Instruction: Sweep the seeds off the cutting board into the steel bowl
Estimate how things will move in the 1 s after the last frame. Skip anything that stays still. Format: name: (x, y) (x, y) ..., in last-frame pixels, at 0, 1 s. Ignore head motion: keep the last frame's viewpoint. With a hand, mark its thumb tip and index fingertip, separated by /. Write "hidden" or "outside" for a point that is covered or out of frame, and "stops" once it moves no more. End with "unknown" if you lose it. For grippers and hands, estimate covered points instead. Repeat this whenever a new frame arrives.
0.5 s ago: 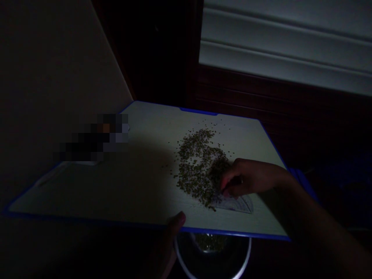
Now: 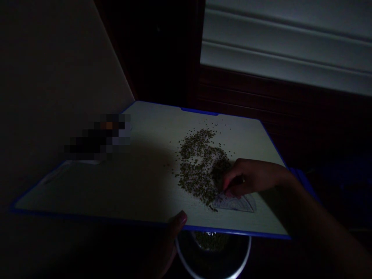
clear plastic protractor: (237, 201) (231, 215)
right hand: (231, 199)/(226, 196) (227, 211)/(225, 210)

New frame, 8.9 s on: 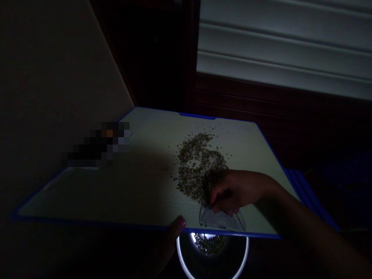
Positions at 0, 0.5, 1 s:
clear plastic protractor: (222, 219) (220, 223) (225, 190)
right hand: (217, 214)/(214, 213) (216, 220)/(213, 220) (220, 180)/(216, 180)

